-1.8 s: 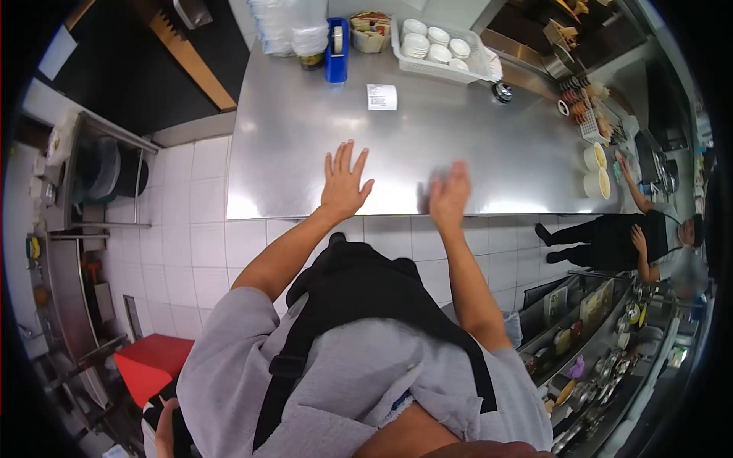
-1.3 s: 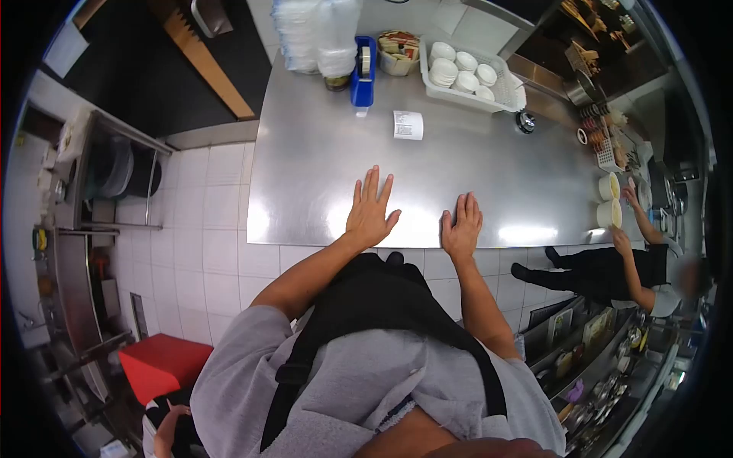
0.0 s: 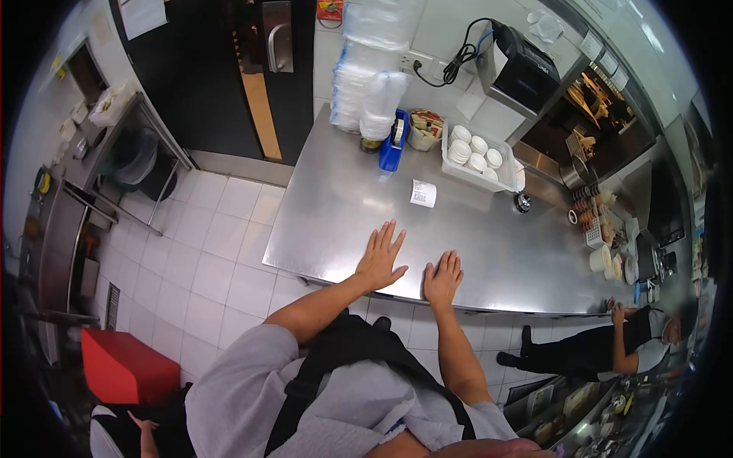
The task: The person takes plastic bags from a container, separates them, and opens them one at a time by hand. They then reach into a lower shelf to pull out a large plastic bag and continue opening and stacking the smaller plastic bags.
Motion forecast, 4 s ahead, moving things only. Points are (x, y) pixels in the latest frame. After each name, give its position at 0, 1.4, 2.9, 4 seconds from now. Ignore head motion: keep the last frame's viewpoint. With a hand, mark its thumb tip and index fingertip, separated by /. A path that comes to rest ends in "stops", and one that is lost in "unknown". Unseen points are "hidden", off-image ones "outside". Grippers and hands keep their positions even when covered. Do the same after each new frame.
clear plastic wrapper with blue print: hidden hidden (394, 305) (360, 273)
stack of small plastic bags with blue stripe: hidden hidden (392, 305) (355, 278)
left hand: (407, 266)/(403, 231) (401, 299)/(420, 277) (396, 298)/(412, 277) (351, 261)/(348, 259)
right hand: (430, 267)/(452, 252) (390, 291)/(388, 286) (401, 302)/(402, 305) (383, 274)/(397, 258)

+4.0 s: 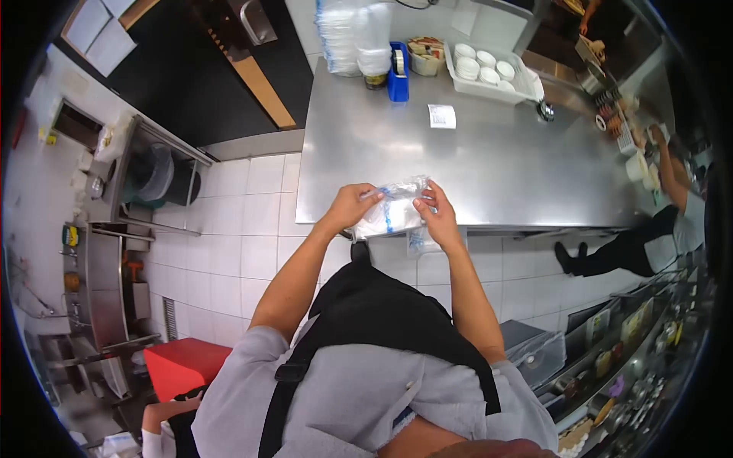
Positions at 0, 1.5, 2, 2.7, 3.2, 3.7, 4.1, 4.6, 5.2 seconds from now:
clear plastic wrapper with blue print: (393, 206) (381, 152) (381, 159) (384, 169) (383, 163) (381, 159) (383, 158) (386, 158) (382, 162)
stack of small plastic bags with blue stripe: (389, 213) (379, 160) (380, 166) (383, 177) (444, 124) (397, 174) stops
left hand: (381, 196)/(378, 195) (353, 142)/(353, 147) (354, 149)/(356, 151) (365, 154)/(369, 158) (352, 153)/(353, 153) (369, 149)/(364, 141) (371, 156)/(363, 141) (377, 162)/(366, 138) (371, 161)/(367, 151)
right hand: (416, 202)/(428, 183) (413, 139)/(420, 132) (408, 148)/(406, 145) (397, 165)/(401, 154) (467, 119)/(468, 115) (412, 161)/(414, 155) (408, 157)/(413, 147) (404, 155)/(416, 150) (399, 161)/(404, 136)

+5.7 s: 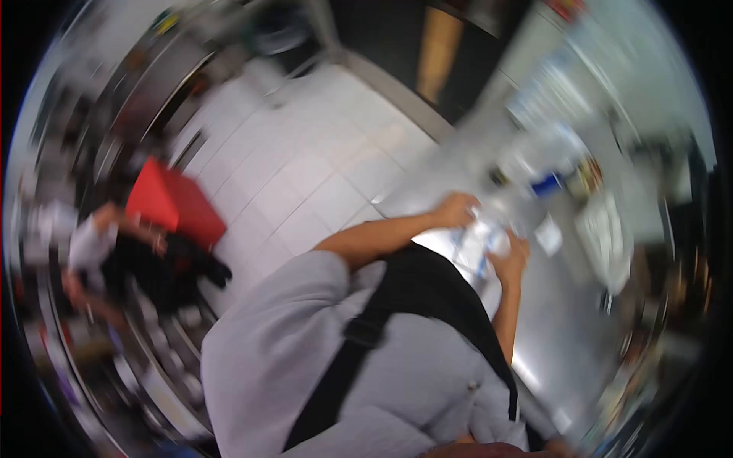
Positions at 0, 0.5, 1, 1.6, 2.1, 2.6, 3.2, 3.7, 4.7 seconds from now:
clear plastic wrapper with blue print: (476, 235) (475, 234) (463, 241) hidden hidden (463, 242) (481, 246) stops
stack of small plastic bags with blue stripe: (479, 244) (478, 242) (510, 239) (477, 230) (484, 228) (485, 228) (492, 227) (495, 224) (502, 225)
left hand: (472, 222)/(478, 209) (462, 218)/(461, 209) (452, 229)/(451, 227) (463, 223)/(461, 216) (462, 229)/(465, 217) (455, 225)/(462, 210) (462, 228)/(471, 214) (465, 224)/(470, 209) (468, 224)/(474, 201)
right hand: (486, 255)/(507, 230) (493, 253)/(496, 236) (518, 241)/(524, 232) (478, 252)/(488, 232) (495, 244)/(498, 237) (496, 243)/(502, 234) (471, 249)/(494, 229) (477, 245)/(490, 229) (502, 255)/(500, 252)

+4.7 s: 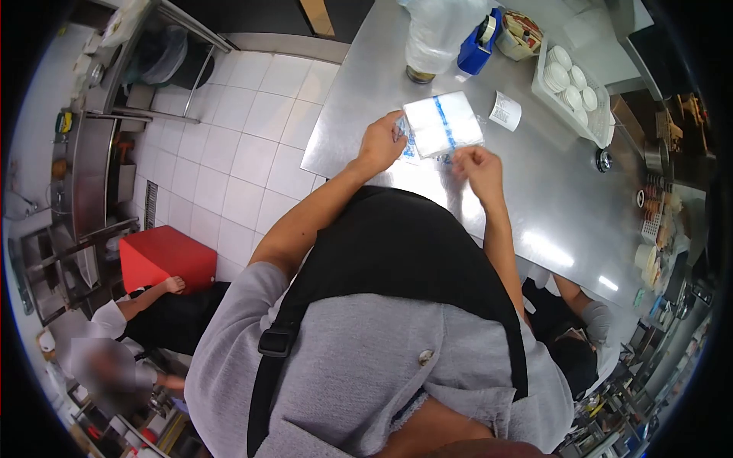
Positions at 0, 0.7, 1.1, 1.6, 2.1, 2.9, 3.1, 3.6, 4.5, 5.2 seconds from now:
clear plastic wrapper with blue print: (427, 153) (446, 156) stops
stack of small plastic bags with blue stripe: (442, 124) (454, 131) (457, 133) (466, 144) (463, 143) (462, 147) (461, 147) stops
small clear plastic bag: hidden hidden hidden hidden hidden (470, 143) (470, 143) (467, 144) (475, 140) (500, 93)
left hand: (404, 140)/(400, 113) (436, 146)/(435, 143) (437, 155)/(439, 145) (448, 146)/(450, 139) (445, 130)/(445, 129) (451, 124)/(450, 126) (450, 128)/(449, 125) (450, 136)/(439, 135) (462, 116)/(454, 113) (505, 59)/(495, 52)
right hand: (457, 156)/(455, 153) (469, 143)/(470, 139) (457, 157)/(461, 144) (469, 157)/(464, 158) (475, 154)/(471, 152) (485, 145)/(480, 148) (485, 147)/(479, 148) (479, 143)/(477, 144) (486, 137)/(507, 114) (518, 76)/(524, 55)

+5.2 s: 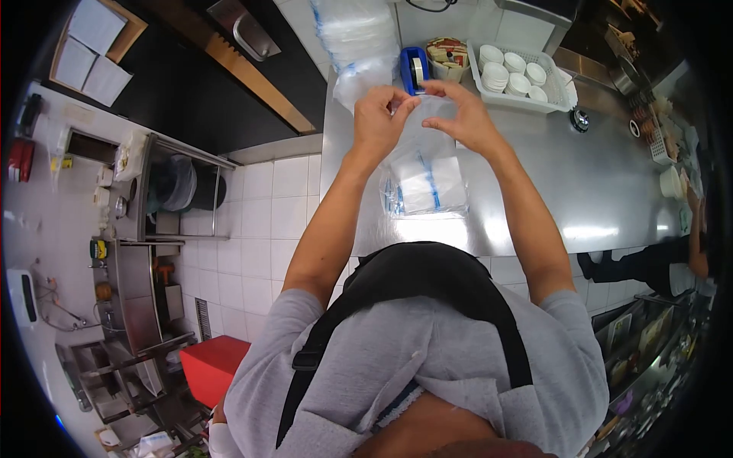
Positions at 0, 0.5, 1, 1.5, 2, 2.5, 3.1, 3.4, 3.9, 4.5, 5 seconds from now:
small clear plastic bag: (421, 132) (425, 128) (420, 145) (421, 151) (383, 108) (384, 95) (378, 90) (370, 92) stops
small clear plastic bag: hidden hidden hidden hidden hidden hidden (419, 151) (408, 143) (405, 169) (425, 178) (418, 176)
left hand: (416, 101)/(408, 100) (406, 109)/(404, 106) (400, 115)/(403, 125) (396, 138)/(402, 145) (327, 78)/(334, 81) (344, 103)/(342, 96) (355, 125)/(348, 118) (386, 139)/(386, 136) (376, 141)/(379, 140) (417, 176)/(413, 160) (409, 159)/(406, 163)
right hand: (432, 108)/(426, 88) (449, 96)/(446, 101) (443, 122)/(443, 128) (445, 109)/(437, 117) (385, 54)/(384, 62) (398, 94)/(396, 88) (434, 122)/(419, 117) (419, 152)/(414, 154) (433, 188)/(429, 185) (440, 166)/(435, 148) (427, 153)/(428, 150)

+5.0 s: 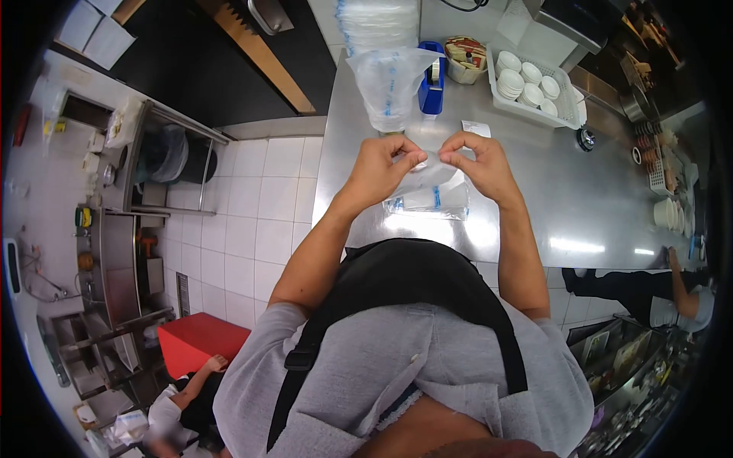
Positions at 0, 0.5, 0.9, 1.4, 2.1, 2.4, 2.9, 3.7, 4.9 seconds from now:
small clear plastic bag: (431, 175) (430, 166) (434, 177) (429, 153) (397, 91) (400, 133) (402, 106) (391, 80) (404, 93)
left hand: (423, 157)/(419, 160) (415, 148)/(412, 154) (428, 154)/(427, 158) (397, 144)/(392, 158) (363, 78)/(365, 86) (371, 111)/(372, 114) (347, 52)/(355, 58) (410, 97)/(392, 77) (415, 206)/(413, 184)
right hand: (443, 153)/(443, 150) (449, 134)/(446, 144) (445, 137)/(447, 145) (462, 118)/(457, 131) (420, 64)/(422, 54) (400, 97)/(402, 91) (430, 44)/(425, 39) (381, 118)/(380, 94) (450, 201)/(449, 190)

